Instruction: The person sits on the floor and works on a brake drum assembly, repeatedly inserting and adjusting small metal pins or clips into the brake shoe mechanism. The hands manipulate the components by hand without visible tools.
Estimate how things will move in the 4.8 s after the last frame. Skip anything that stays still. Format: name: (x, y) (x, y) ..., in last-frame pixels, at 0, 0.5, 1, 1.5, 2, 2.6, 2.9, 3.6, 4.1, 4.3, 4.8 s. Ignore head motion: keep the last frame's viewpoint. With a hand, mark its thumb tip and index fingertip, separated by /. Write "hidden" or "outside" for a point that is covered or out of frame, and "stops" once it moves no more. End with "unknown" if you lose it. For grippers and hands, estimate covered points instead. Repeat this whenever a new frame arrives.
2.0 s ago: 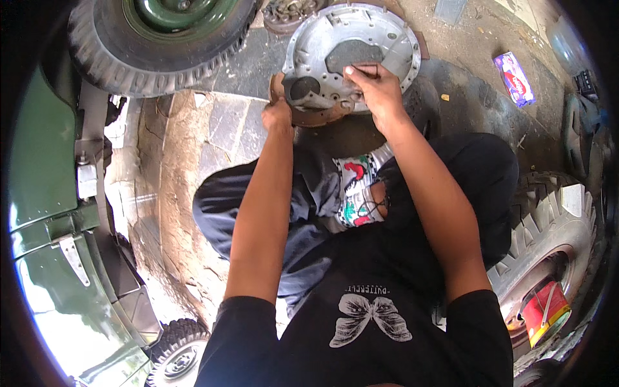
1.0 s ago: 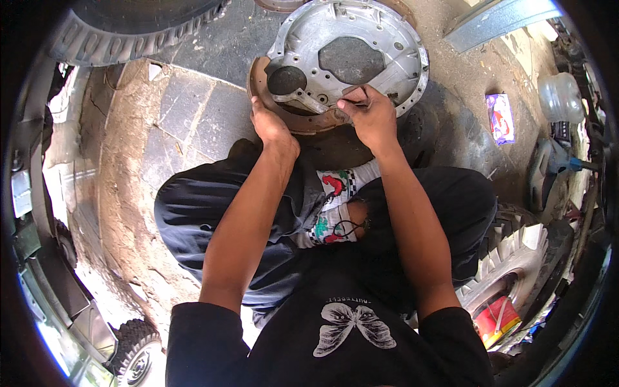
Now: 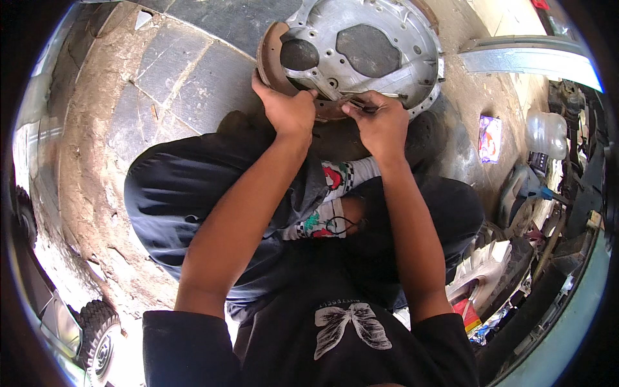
folded piece of sandpaper: (360, 104) (363, 102) (362, 110) (362, 95) (363, 101) (363, 105) (364, 105) (356, 95) (394, 98) (384, 100) (346, 95)
left hand: (312, 92)/(259, 71) (312, 91)/(259, 71) (310, 89)/(259, 70) (310, 88)/(261, 69) (311, 86)/(260, 67) (310, 87)/(259, 68) (310, 89)/(259, 68) (309, 90)/(257, 68) (301, 81)/(258, 70) (293, 72)/(263, 72) (291, 72)/(263, 74)
right hand: (346, 108)/(353, 100) (351, 104)/(363, 100) (347, 108)/(359, 102) (344, 98)/(355, 89) (346, 103)/(361, 93) (345, 107)/(358, 100) (347, 106)/(359, 99) (339, 98)/(354, 97) (373, 96)/(379, 94) (366, 105)/(373, 99) (329, 95)/(344, 94)

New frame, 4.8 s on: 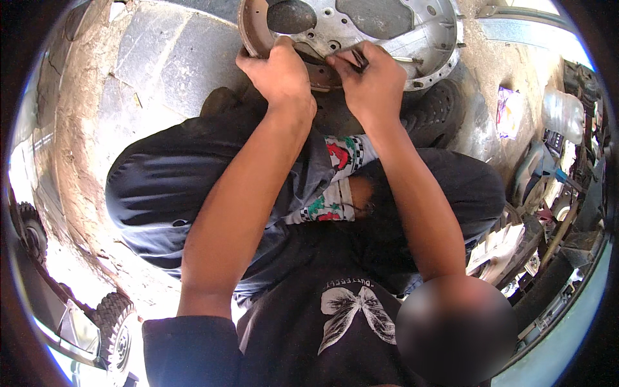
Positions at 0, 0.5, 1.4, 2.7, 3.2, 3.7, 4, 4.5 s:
rusty curved brake shoe: (259, 41) (262, 43) (259, 38) (299, 69) (257, 29) (256, 28) stops
folded piece of sandpaper: (352, 59) (357, 76) (358, 63) (394, 23) (369, 14) (338, 29) (338, 31) (342, 29)
left hand: (284, 36)/(254, 42) (285, 37)/(254, 43) (279, 29)/(256, 42) (270, 28)/(260, 36) (290, 19)/(234, 20) (313, 23)/(309, 24) (312, 31)/(306, 25) (311, 31)/(308, 22)
right hand: (332, 60)/(350, 58) (338, 70)/(349, 66) (341, 66)/(352, 62) (385, 15)/(385, 15) (384, 13)/(366, 8) (341, 25)/(335, 20) (335, 29)/(330, 22) (333, 28)/(329, 20)

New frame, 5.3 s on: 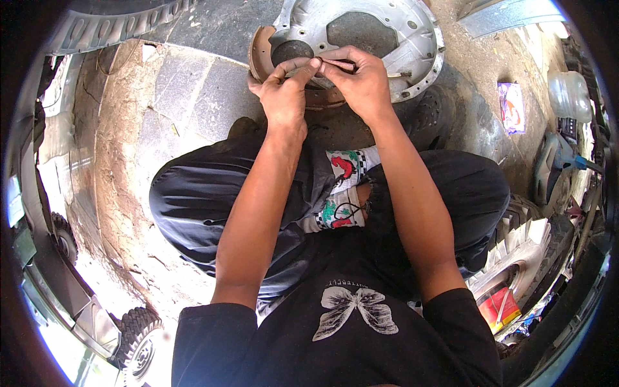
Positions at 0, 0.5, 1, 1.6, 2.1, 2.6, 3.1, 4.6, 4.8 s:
rusty curved brake shoe: (262, 65) (262, 66) (262, 65) (261, 62) (263, 65) (314, 97) (318, 94) stops
folded piece of sandpaper: (334, 64) (329, 62) (330, 59) (330, 57) (346, 76) (345, 91) (347, 83) (368, 92) (367, 93)
left hand: (310, 62)/(306, 62) (302, 62)/(302, 57) (311, 63)/(304, 59) (320, 62)/(304, 63) (283, 59)/(258, 64) (256, 69)/(259, 77) (259, 67)/(266, 71) stops
right hand: (319, 66)/(322, 59) (321, 63)/(319, 57) (327, 58)/(320, 54) (334, 54)/(327, 53) (329, 79)/(330, 75) (335, 93)/(333, 85) (336, 87)/(338, 80) (347, 93)/(358, 85) (347, 93)/(359, 87)

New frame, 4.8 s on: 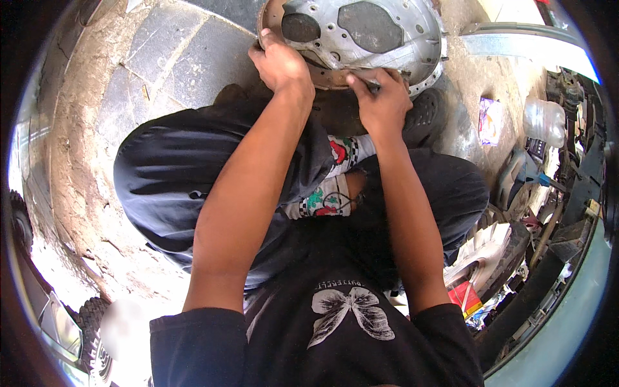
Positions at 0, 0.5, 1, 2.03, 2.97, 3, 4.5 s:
rusty curved brake shoe: (317, 77) (318, 75) (298, 73) (274, 32) (271, 30) (271, 30) (286, 68)
folded piece of sandpaper: (368, 82) (366, 75) (403, 79) (347, 54) (343, 53) (344, 51) (356, 75)
left hand: (257, 33)/(260, 40) (263, 31)/(263, 39) (271, 32)/(261, 35) (321, 42)/(312, 45) (323, 42)/(316, 43) (324, 42)/(316, 43) (249, 34)/(256, 35)
right hand: (347, 79)/(360, 75) (346, 72)/(357, 70) (397, 78)/(395, 70) (353, 58)/(354, 41) (344, 50)/(339, 41) (344, 49)/(339, 39) (343, 80)/(348, 70)

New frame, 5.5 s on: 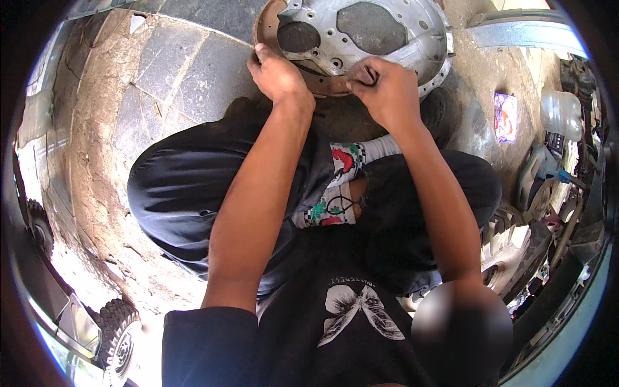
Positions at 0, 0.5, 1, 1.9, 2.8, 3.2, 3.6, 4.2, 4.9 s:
folded piece of sandpaper: (365, 75) (363, 75) (358, 71) (352, 72) (353, 70) (360, 72) (353, 72) (363, 74) (364, 74)
right hand: (350, 81)/(358, 70) (351, 84)/(359, 68) (346, 79)/(354, 65) (339, 80)/(344, 67) (334, 80)/(341, 67) (346, 83)/(348, 69) (337, 82)/(338, 68) (352, 80)/(350, 67) (352, 82)/(352, 70)

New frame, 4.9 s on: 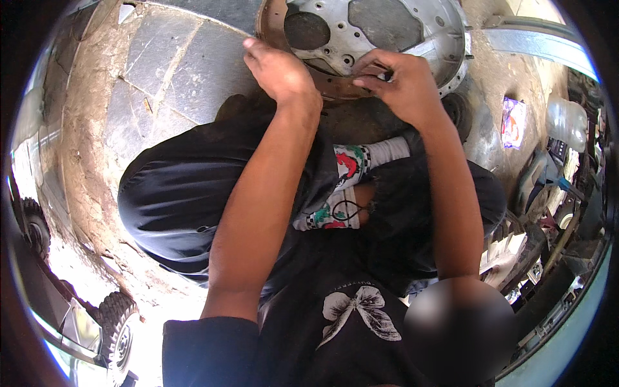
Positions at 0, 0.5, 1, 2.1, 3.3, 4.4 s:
rusty curved brake shoe: (315, 78) (305, 72) (309, 74) (293, 61) (286, 51) (285, 54)
folded piece of sandpaper: (373, 73) (364, 68) (350, 67) (354, 66) (332, 63) (342, 70)
left hand: (245, 42)/(256, 41) (245, 44)/(257, 41) (250, 42)/(256, 42) (252, 33)/(271, 34) (248, 35)/(277, 30) (248, 36)/(276, 26)
right hand: (360, 80)/(361, 67) (349, 78)/(351, 62) (333, 76)/(337, 60) (339, 79)/(348, 59) (319, 70)/(334, 59) (322, 79)/(339, 64)

